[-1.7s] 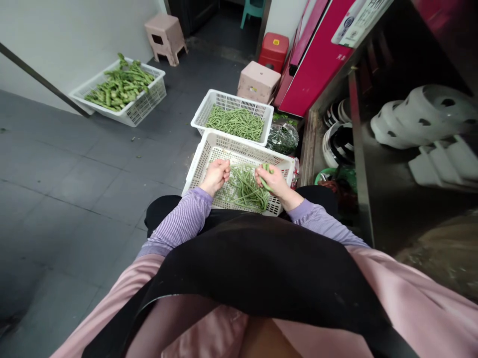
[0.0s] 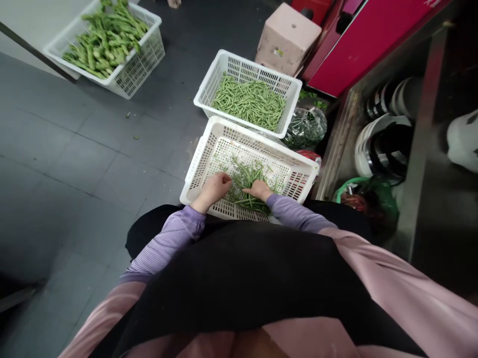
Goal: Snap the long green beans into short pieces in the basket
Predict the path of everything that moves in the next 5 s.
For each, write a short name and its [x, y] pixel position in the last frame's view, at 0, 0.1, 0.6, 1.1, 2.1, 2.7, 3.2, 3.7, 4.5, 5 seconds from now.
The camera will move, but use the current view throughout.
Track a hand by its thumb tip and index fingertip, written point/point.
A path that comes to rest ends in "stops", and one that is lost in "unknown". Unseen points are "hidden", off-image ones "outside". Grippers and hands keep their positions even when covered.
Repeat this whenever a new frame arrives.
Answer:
bunch of long green beans: hidden [251, 183] [263, 176] [261, 158] [231, 167] [237, 168] [234, 169] [243, 175] [222, 184] [259, 193]
left hand: [229, 182]/[230, 182] [231, 185]/[232, 185] [238, 189]/[238, 191] [268, 187]/[266, 168] [241, 154]/[237, 156] [255, 175]/[249, 174] [250, 171]/[242, 172] [262, 190]/[255, 186] [239, 182]/[236, 185] [265, 210]/[259, 209]

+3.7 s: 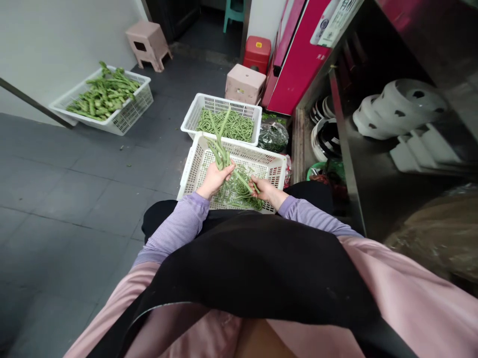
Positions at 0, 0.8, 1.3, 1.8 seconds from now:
bunch of long green beans: [224, 159] [211, 172] [241, 178] [230, 173]
left hand: [239, 166]/[235, 167] [224, 169]/[223, 174] [248, 187]/[243, 190] [239, 178]/[232, 182]

